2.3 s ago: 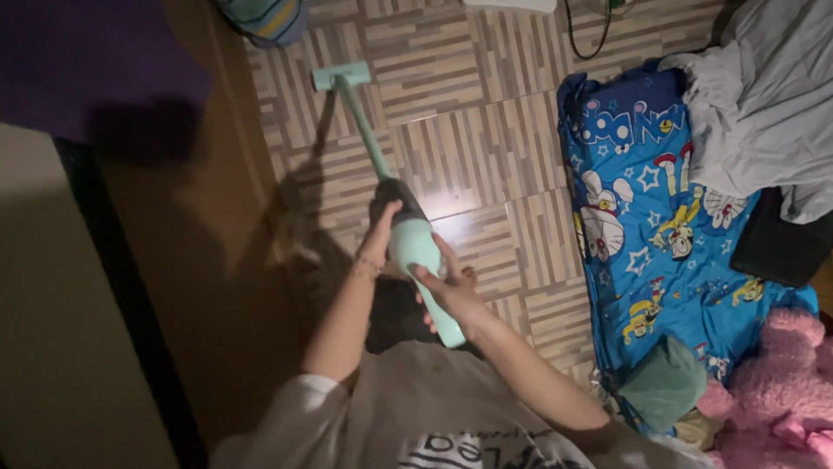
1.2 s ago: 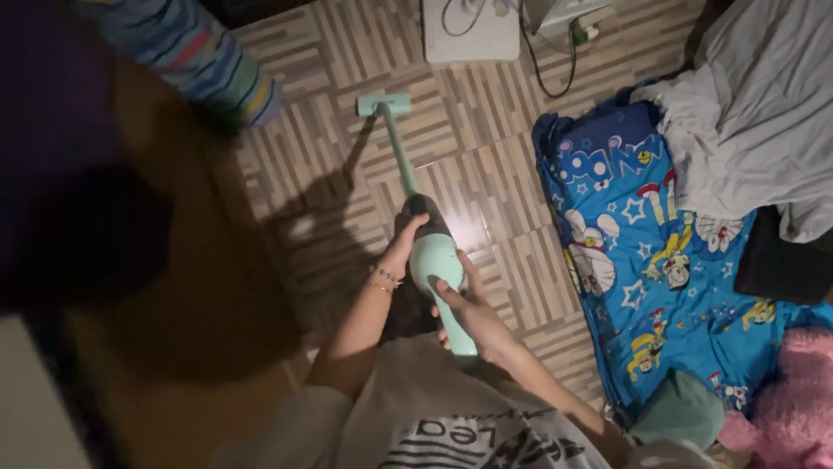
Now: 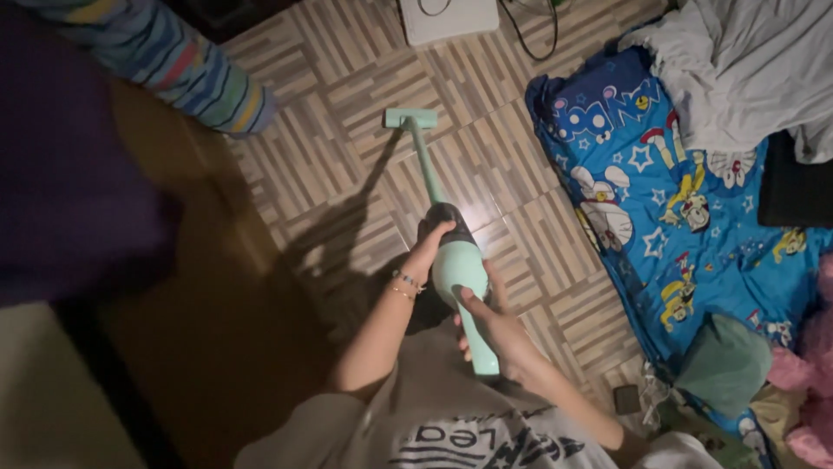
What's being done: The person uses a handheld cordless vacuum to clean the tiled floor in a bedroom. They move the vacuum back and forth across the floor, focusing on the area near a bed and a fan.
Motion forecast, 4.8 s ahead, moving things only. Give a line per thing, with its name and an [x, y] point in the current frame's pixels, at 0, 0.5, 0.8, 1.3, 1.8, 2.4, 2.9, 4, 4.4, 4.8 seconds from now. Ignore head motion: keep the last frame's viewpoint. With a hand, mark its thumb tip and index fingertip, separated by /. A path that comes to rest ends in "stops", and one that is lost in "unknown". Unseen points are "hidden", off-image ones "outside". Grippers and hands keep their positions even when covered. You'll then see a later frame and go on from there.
mint green cordless stick vacuum: [450, 234] [460, 229] [463, 234] [477, 245] [489, 236] [510, 270] [519, 290] [514, 235] [511, 259] [523, 272]
left hand: [466, 217]/[437, 217] [472, 214]/[443, 211] [473, 216]/[442, 217] [488, 229]/[453, 223] [507, 223]/[466, 213] [513, 261]/[494, 262] [521, 277]/[506, 262] [520, 221]/[484, 212] [527, 242]/[485, 234] [549, 254]/[505, 244]
right hand: [460, 286]/[484, 266] [472, 277]/[493, 262] [471, 285]/[494, 268] [484, 304]/[505, 282] [495, 294]/[513, 270] [522, 339]/[542, 305] [533, 357]/[554, 321] [527, 298]/[544, 273] [524, 319]/[542, 293] [533, 334]/[551, 309]

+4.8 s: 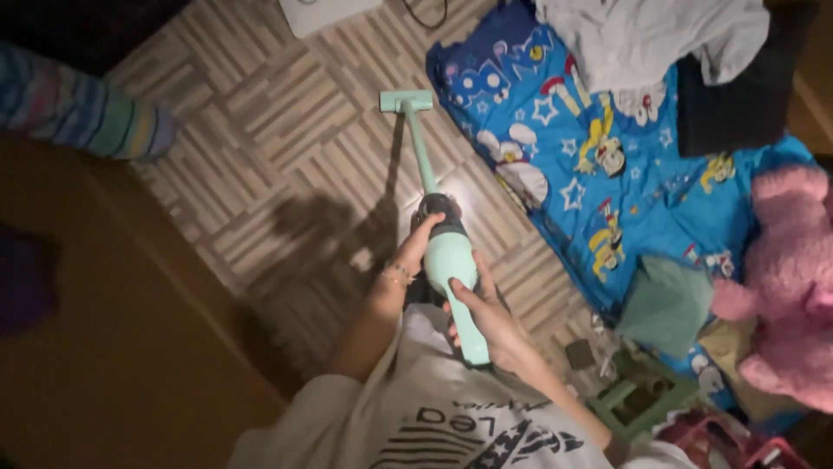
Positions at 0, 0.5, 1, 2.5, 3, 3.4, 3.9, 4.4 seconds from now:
mint green cordless stick vacuum: [442, 224] [429, 221] [398, 211] [357, 215] [347, 217] [335, 213] [336, 229] [334, 233]
left hand: [462, 200]/[431, 203] [431, 208]/[406, 215] [406, 195]/[389, 214] [359, 197]/[346, 215] [350, 191]/[354, 216] [345, 193]/[351, 220] [335, 207]/[336, 234] [329, 220]/[319, 238]
right hand: [453, 280]/[476, 255] [434, 264]/[455, 243] [407, 257]/[430, 227] [361, 262]/[388, 233] [358, 262]/[383, 231] [353, 256]/[374, 224] [354, 273]/[370, 236] [348, 279]/[368, 245]

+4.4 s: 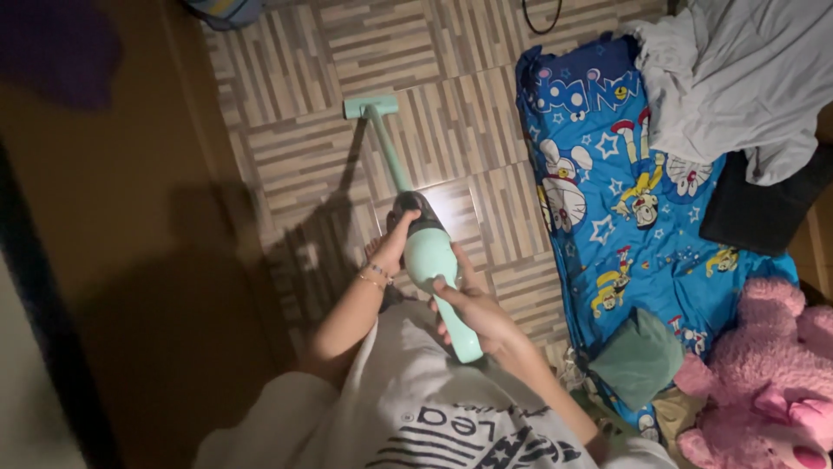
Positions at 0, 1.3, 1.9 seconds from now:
mint green cordless stick vacuum: [419, 221] [407, 202] [403, 212]
left hand: [420, 207]/[387, 212] [409, 169]/[393, 181] [413, 193]/[393, 210]
right hand: [435, 281]/[453, 247] [433, 256]/[446, 220] [436, 262]/[444, 228]

